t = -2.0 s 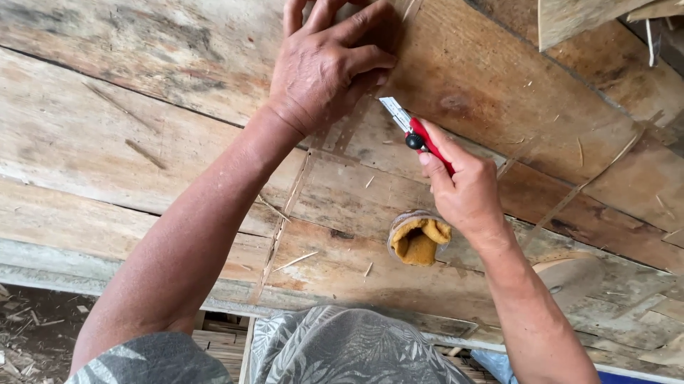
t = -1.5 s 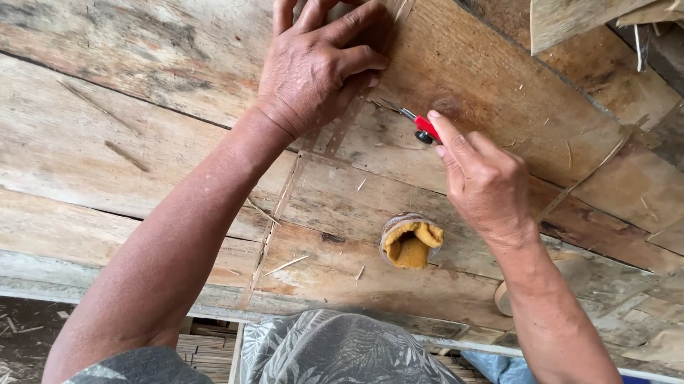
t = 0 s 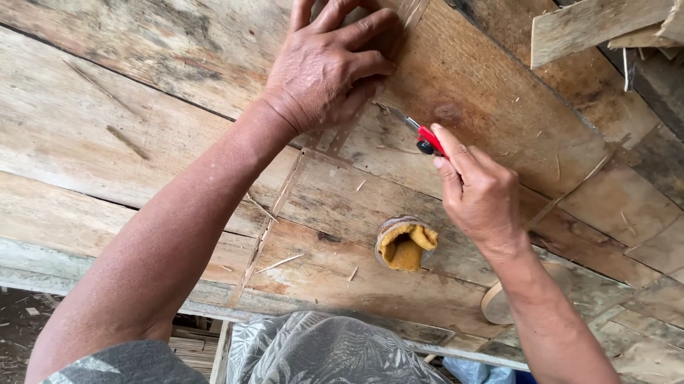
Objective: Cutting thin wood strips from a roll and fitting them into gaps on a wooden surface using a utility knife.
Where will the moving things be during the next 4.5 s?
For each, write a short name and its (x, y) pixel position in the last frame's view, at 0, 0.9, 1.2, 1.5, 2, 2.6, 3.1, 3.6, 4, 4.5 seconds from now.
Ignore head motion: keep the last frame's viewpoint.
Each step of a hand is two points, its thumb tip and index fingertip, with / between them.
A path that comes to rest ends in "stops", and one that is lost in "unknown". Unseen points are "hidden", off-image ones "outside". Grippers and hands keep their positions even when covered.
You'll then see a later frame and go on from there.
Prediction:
red utility knife: (424, 135) (413, 129) (427, 130) (475, 112) (465, 108) (465, 107) (463, 109) (444, 148) stops
left hand: (383, 83)/(389, 75) (382, 74)/(387, 68) (381, 79)/(383, 71) (382, 75)/(374, 68) (374, 96)/(372, 97) (367, 86)/(363, 92) (393, 148)/(412, 134) (393, 141)/(399, 120) (395, 140)/(400, 123) (395, 142)/(398, 130)
right hand: (439, 157)/(440, 126) (420, 162)/(412, 126) (435, 154)/(436, 121) (464, 130)/(463, 127) (456, 123)/(455, 127) (455, 125)/(456, 122) (451, 128)/(455, 126) (458, 170)/(455, 145) stops

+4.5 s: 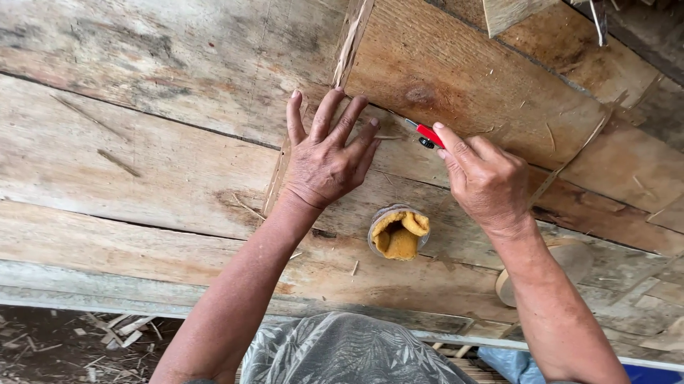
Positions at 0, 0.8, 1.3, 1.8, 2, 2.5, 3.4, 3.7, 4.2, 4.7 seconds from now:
red utility knife: (425, 133) (431, 131) (518, 140) (443, 159) (427, 150) (425, 139) (444, 149) (499, 169) (493, 220) (490, 236)
left hand: (376, 136)/(377, 124) (370, 133)/(373, 116) (391, 148)/(392, 112) (385, 152)/(394, 127) (389, 150)/(393, 127) (394, 148)/(399, 125) (393, 149)/(391, 125) (389, 148)/(390, 124) (370, 140)/(366, 131) (383, 155)/(392, 116)
right hand: (444, 151)/(435, 129) (450, 144)/(441, 123) (503, 144)/(506, 143) (457, 176)/(450, 152) (442, 169)/(434, 143) (439, 159)/(430, 131) (457, 166)/(457, 142) (513, 182)/(511, 163) (478, 221)/(477, 230) (473, 240)/(475, 244)

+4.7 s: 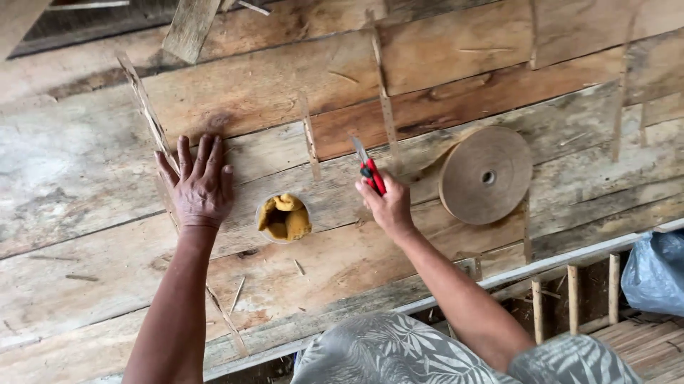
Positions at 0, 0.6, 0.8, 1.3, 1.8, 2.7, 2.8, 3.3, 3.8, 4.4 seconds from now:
red utility knife: (370, 171) (477, 257) (477, 260) (464, 265) (455, 262) (322, 285) (299, 270) (309, 273) (310, 239) (224, 152)
left hand: (230, 165)/(218, 137) (181, 200)/(188, 190) (207, 259)/(206, 253) (214, 327)/(181, 324) (288, 345)/(281, 332) outside/(235, 383) (202, 322)/(195, 309) (178, 280)/(179, 284) (228, 295)/(218, 288) (77, 264)/(73, 268)
right hand: (357, 182)/(364, 185) (458, 261)/(465, 263) (459, 264)/(464, 264) (448, 269)/(453, 268) (440, 268)/(448, 269) (321, 283)/(322, 281) (303, 273)/(304, 268) (316, 277)/(318, 274) (309, 241)/(306, 236) (238, 147)/(230, 147)

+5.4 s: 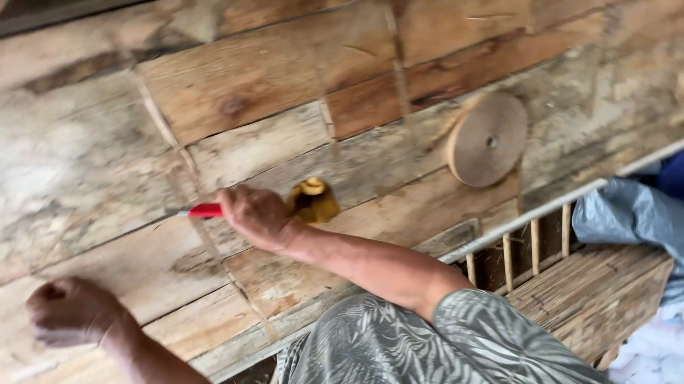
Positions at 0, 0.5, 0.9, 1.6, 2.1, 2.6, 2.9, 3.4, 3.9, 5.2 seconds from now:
red utility knife: (205, 211) (333, 278) (468, 276) (571, 234) (567, 160) (517, 123) (573, 65) (523, 152) (538, 134) (495, 139)
large brown tape roll: (488, 141) (488, 141) (488, 141) (488, 141) (488, 141) (483, 136) (537, 115) (549, 89) stops
short dark wood sliver: (119, 293) (135, 291) hidden hidden hidden hidden hidden hidden hidden hidden
left hand: (56, 289)/(58, 282) (125, 293)/(138, 284) (425, 273)/(434, 266) (540, 231)/(551, 218) (474, 168)/(449, 163) (476, 163)/(450, 166) (568, 172)/(545, 161) (493, 159)/(486, 150) (471, 149)/(473, 144) (470, 125)/(465, 129)
right hand: (216, 212)/(233, 202) (339, 282)/(347, 273) (464, 281)/(466, 279) (573, 237)/(572, 236) (569, 173)/(572, 169) (523, 143)/(523, 138) (572, 91)/(574, 83) (521, 168)/(532, 158) (536, 143)/(555, 138) (509, 155)/(515, 135)

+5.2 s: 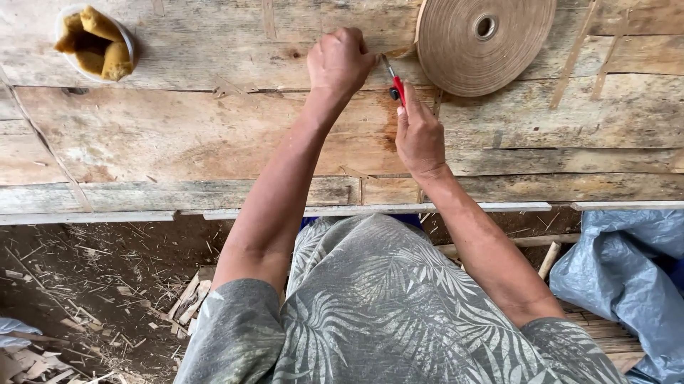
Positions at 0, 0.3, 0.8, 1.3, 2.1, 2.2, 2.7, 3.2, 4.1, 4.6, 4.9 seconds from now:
red utility knife: (398, 85) (398, 85) (407, 100) (427, 108) (429, 119) stops
short perforated tape strip: hidden hidden hidden (348, 82) (233, 141) (180, 124) hidden hidden hidden (298, 2) (354, 65)
left hand: (372, 55)/(362, 57) (350, 57)/(361, 57) (364, 56)/(363, 56) (354, 62)/(355, 66) (201, 155)/(210, 145) (138, 131)/(138, 115) (100, 61)/(60, 10) (100, 56)/(81, 10) (90, 37)/(72, 14) (239, 93)/(242, 96) (266, 96)/(266, 98)
right hand: (401, 109)/(409, 81) (402, 108)/(409, 81) (413, 123)/(421, 97) (435, 125)/(444, 102) (254, 126)/(260, 118) (194, 109)/(193, 99) (78, 29)/(83, 43) (79, 21)/(82, 28) outside (320, 17)/(331, 20) (369, 79)/(377, 80)

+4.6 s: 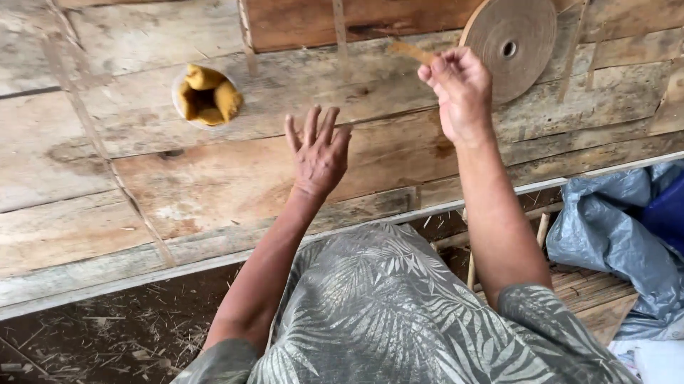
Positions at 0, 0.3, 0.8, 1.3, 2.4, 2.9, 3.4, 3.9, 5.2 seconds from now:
short perforated tape strip: (413, 51) (424, 91) (425, 95) (419, 103) (413, 86) (407, 87) (395, 113) (403, 114) (408, 109)
left hand: (345, 129)/(347, 130) (349, 128)/(350, 130) (354, 133)/(346, 123) (353, 130)/(349, 122) (364, 110)/(358, 109) (381, 115)/(373, 111) (377, 113)/(374, 108) (364, 117)/(395, 105) (370, 122)/(392, 106)
right hand: (435, 60)/(441, 61) (441, 100)/(445, 99) (442, 105)/(447, 105) (435, 112)/(438, 112) (423, 92)/(422, 97) (423, 99)/(424, 101) (412, 112)/(416, 117) (412, 113)/(418, 119) (403, 141)/(417, 109)

